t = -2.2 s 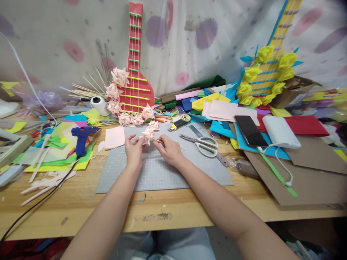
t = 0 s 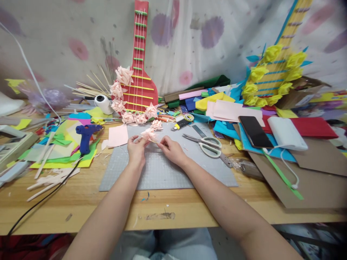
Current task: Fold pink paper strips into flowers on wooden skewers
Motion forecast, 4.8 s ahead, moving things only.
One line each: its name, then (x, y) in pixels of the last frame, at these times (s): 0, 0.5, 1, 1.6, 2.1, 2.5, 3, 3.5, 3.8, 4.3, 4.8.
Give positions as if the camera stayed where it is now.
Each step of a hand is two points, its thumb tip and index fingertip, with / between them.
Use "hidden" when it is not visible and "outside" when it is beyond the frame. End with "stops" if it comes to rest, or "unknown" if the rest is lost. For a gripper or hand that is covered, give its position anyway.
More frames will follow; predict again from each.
right hand: (158, 144)/(160, 145) (160, 143)/(161, 146) (160, 144)/(161, 145) (159, 144)/(160, 145) (161, 143)/(162, 144) (160, 144)/(161, 146) (159, 146)/(159, 148) (159, 145)/(160, 145) (159, 145)/(159, 145) (158, 147)/(153, 140) (160, 144)/(159, 148)

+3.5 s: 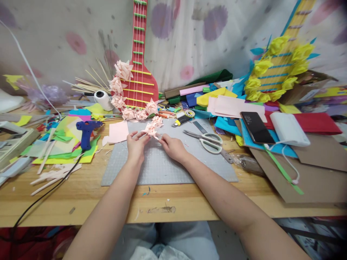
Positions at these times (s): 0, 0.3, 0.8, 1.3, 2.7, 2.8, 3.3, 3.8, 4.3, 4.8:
pink paper flower: (151, 129) (151, 129) (150, 131) (152, 129) (137, 125) (143, 127) (164, 130) (160, 131) stops
thin wooden skewer: (156, 137) (155, 137) (155, 138) (157, 136) (162, 131) (164, 131) (167, 131) (165, 132) (159, 132) (153, 137)
left hand: (150, 135)/(137, 132) (150, 136)/(137, 132) (150, 136)/(136, 132) (148, 132)/(142, 129) (134, 131)/(126, 131) (139, 132)/(131, 131) (157, 135)/(147, 129) (161, 137)/(153, 128) (158, 137)/(151, 129) (156, 135)/(150, 130)
right hand: (160, 141)/(161, 141) (159, 141)/(160, 141) (159, 143)/(154, 136) (161, 140)/(160, 144) (165, 136)/(166, 137) (164, 137)/(165, 137) (165, 135)/(166, 139) (163, 137)/(165, 140) (163, 140)/(163, 142) (163, 143)/(160, 142)

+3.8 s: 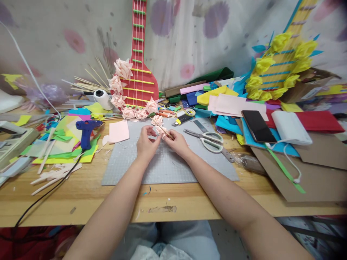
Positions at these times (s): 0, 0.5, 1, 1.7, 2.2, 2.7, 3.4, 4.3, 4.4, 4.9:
pink paper flower: (160, 130) (162, 132) (160, 132) (161, 131) (162, 129) (156, 124) stops
thin wooden skewer: (165, 131) (159, 131) (154, 136) (150, 138) (157, 135) stops
left hand: (161, 137)/(153, 127) (159, 137)/(152, 129) (156, 134)/(150, 129) (155, 133)/(152, 128) (154, 138)/(150, 128) (151, 133)/(145, 124) stops

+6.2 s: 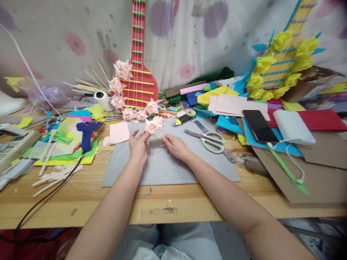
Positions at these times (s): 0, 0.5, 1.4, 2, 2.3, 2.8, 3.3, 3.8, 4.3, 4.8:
left hand: (149, 132)/(138, 130) (151, 133)/(141, 130) (154, 132)/(142, 131) (149, 131)/(137, 132) (149, 132)/(138, 131) (149, 133)/(139, 131) (151, 134)/(147, 133) (151, 133)/(146, 132) stops
right hand: (162, 138)/(162, 144) (165, 135)/(166, 136) (163, 133)/(166, 129) (160, 140)/(162, 141) stops

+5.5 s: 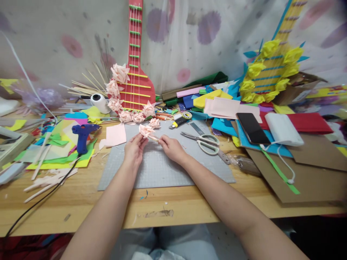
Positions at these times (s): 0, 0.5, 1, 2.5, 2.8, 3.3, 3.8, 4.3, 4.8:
pink paper flower: (146, 131) (146, 130) (144, 131) (140, 132) (151, 134) (157, 130) (155, 129) (155, 130) (153, 132)
thin wooden skewer: (153, 138) (153, 138) (152, 139) (155, 136) (160, 139) (162, 135) (161, 135) (161, 138) (159, 139)
left hand: (143, 134)/(143, 133) (143, 134)/(142, 134) (141, 134)/(139, 133) (135, 134)/(129, 135) (144, 136)/(138, 135) (155, 141)/(148, 132) (156, 141)/(148, 134) (157, 142)/(149, 138) (155, 143)/(150, 139)

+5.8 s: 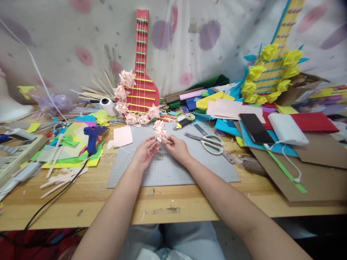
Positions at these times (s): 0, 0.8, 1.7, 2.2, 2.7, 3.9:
thin wooden skewer: (164, 141) (161, 142) (160, 142) (160, 142) (158, 141) (155, 141)
left hand: (155, 141)/(155, 137) (156, 143)/(154, 140) (153, 140)/(148, 136) (156, 141)/(148, 135) (154, 140)/(147, 135) (153, 139)/(144, 131)
right hand: (166, 144)/(165, 144) (164, 144)/(163, 144) (164, 145)/(163, 145) (164, 145)/(163, 145) (160, 142)/(162, 145) (159, 144)/(160, 151)

